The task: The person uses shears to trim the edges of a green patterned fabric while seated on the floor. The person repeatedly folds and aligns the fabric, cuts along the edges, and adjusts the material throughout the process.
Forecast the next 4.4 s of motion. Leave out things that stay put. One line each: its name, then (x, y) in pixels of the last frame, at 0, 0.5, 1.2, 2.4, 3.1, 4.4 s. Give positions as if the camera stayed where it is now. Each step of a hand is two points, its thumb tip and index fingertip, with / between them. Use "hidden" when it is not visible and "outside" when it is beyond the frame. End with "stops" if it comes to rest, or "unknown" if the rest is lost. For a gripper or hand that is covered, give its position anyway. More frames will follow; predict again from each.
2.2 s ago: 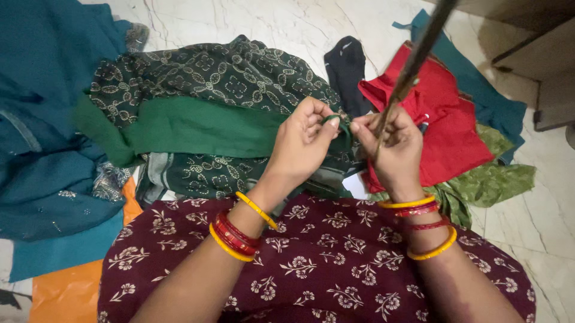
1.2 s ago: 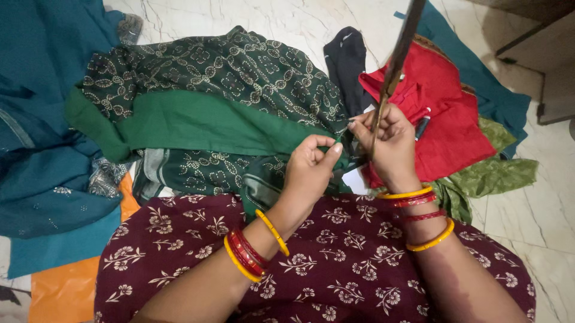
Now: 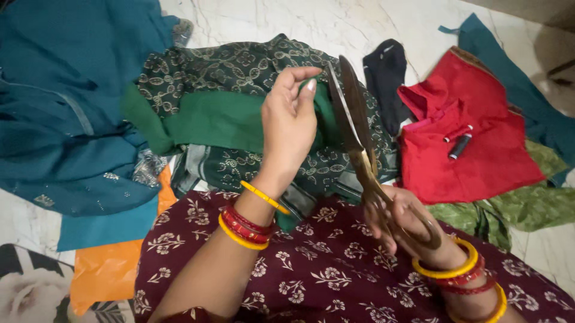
brass-handled shears: (362, 161) (356, 164) (358, 161) (426, 96) (448, 91) (339, 175)
green patterned fabric with plain green border: (256, 126) (250, 127) (253, 125) (255, 121) (254, 120) (241, 131)
left hand: (312, 83)/(317, 72) (305, 78)/(312, 68) (313, 87)/(320, 77) (369, 137)/(369, 138) (362, 148)/(350, 146) (300, 88)/(290, 82)
right hand: (407, 200)/(373, 220) (401, 203)/(371, 227) (388, 204)/(367, 215) (382, 148)/(399, 147) (399, 132)/(412, 133) (383, 211)/(353, 233)

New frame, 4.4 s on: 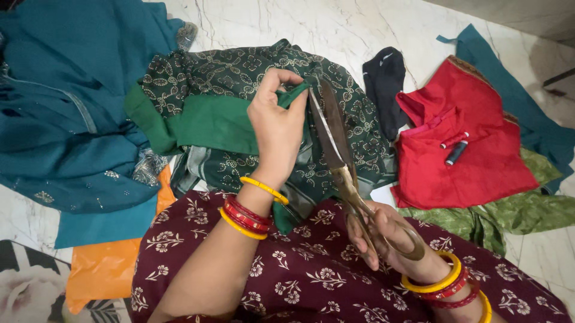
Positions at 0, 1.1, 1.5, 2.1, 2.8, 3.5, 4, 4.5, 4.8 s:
brass-handled shears: (342, 175) (352, 166) (352, 167) (383, 115) (441, 90) (388, 84) (412, 82) (400, 88) (401, 88)
green patterned fabric with plain green border: (247, 130) (253, 124) (258, 126) (253, 123) (264, 119) (263, 120) (261, 120) (258, 125) (257, 126)
left hand: (305, 90)/(296, 83) (317, 96)/(312, 88) (321, 100)/(317, 89) (375, 153)/(364, 149) (361, 142)/(353, 137) (352, 122)/(349, 116) (351, 125)/(350, 117) (353, 129)/(354, 121) (341, 117)/(345, 114)
right hand: (386, 211)/(355, 233) (368, 217)/(361, 224) (352, 214)/(363, 221) (369, 153)/(377, 155) (394, 131)/(407, 133) (358, 132)/(371, 126) (371, 125)/(385, 125) (369, 128)/(381, 131) (372, 128)/(385, 133)

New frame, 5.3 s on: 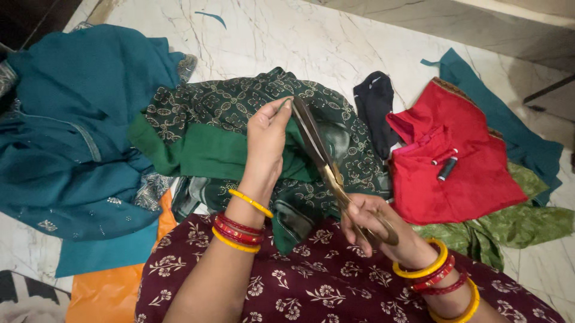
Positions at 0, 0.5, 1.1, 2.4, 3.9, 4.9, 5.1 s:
brass-handled shears: (332, 175) (333, 175) (338, 167) (395, 119) (325, 184) (332, 179) (352, 158)
green patterned fabric with plain green border: (244, 151) (245, 153) (249, 152) (259, 148) (244, 154) (248, 153) (255, 151)
left hand: (288, 104)/(294, 98) (293, 106)/(297, 99) (304, 113)/(307, 107) (335, 135)/(330, 127) (291, 108)/(292, 96) (301, 113)/(302, 102) (311, 121)/(312, 112)
right hand: (352, 206)/(353, 225) (355, 205)/(356, 225) (338, 209)/(347, 217) (362, 159)/(372, 161) (343, 221)/(336, 235) (327, 221)/(333, 224) (335, 202)/(347, 203)

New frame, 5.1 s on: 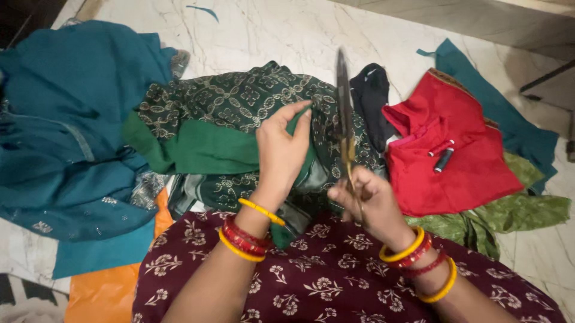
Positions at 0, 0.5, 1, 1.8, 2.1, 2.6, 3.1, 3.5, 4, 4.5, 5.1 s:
brass-handled shears: (347, 147) (389, 110) (385, 106) (336, 170) (414, 117) (442, 131) (454, 139) stops
green patterned fabric with plain green border: (250, 144) (250, 142) (246, 140) (243, 146) (247, 146) (250, 143) (255, 141) (254, 142) (255, 143) (252, 136) (279, 145)
left hand: (305, 111)/(306, 102) (343, 142)/(340, 140) (326, 130)/(325, 134) (290, 98)/(291, 97) (295, 105)/(296, 105) (300, 109)/(302, 108) (317, 117)/(314, 119) (326, 118)/(314, 114) (317, 126)/(314, 125) (294, 160)/(300, 155) (281, 107)/(279, 103)
right hand: (332, 192)/(344, 193) (357, 148)/(368, 150) (357, 149)/(370, 152) (348, 212)/(336, 220) (407, 135)/(406, 155) (405, 148)/(431, 139) (353, 139)/(353, 138) (386, 128)/(390, 127) (495, 242)/(504, 222) (424, 319)/(408, 300) (367, 157)/(354, 145)

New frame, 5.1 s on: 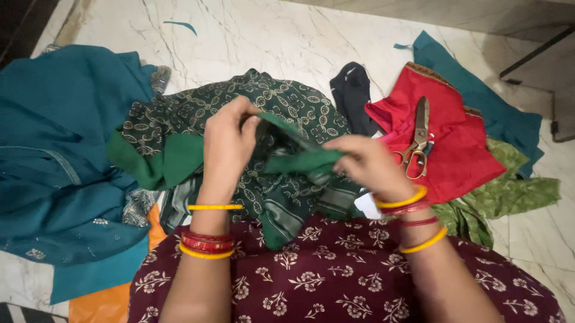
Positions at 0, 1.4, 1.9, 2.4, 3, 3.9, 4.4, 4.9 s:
green patterned fabric with plain green border: (256, 157) (275, 159) (274, 159) (277, 155) (274, 154) (262, 155) (253, 153) (249, 152)
left hand: (254, 121)/(252, 117) (279, 132)/(276, 137) (270, 138)/(262, 126) (234, 114)/(231, 101) (210, 93)/(209, 81) (200, 122)/(192, 113) (302, 150)/(314, 161) (309, 132)/(313, 125)
right hand: (344, 162)/(330, 151) (391, 146)/(399, 139) (384, 139)/(391, 126) (397, 140)/(417, 131) (456, 105)/(457, 106) (381, 158)/(381, 145) (368, 190)/(362, 183) (350, 207)/(346, 200)

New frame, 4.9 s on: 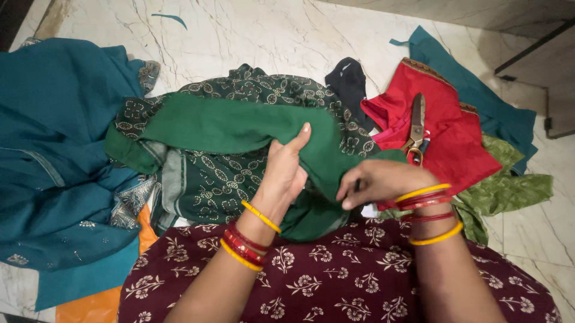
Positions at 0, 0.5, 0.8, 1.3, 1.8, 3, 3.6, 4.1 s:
left hand: (307, 128)/(311, 121) (327, 144)/(332, 130) (328, 143)/(330, 131) (330, 136)/(322, 135) (342, 147)/(331, 139) (338, 147)/(325, 141) (332, 145)/(324, 133) (328, 140)/(320, 131)
right hand: (348, 204)/(343, 196) (359, 135)/(358, 126) (358, 140)/(357, 137) (361, 150)/(359, 151) (387, 132)/(386, 133) (378, 134)/(377, 125) (391, 116)/(388, 118) (364, 135)/(370, 121)

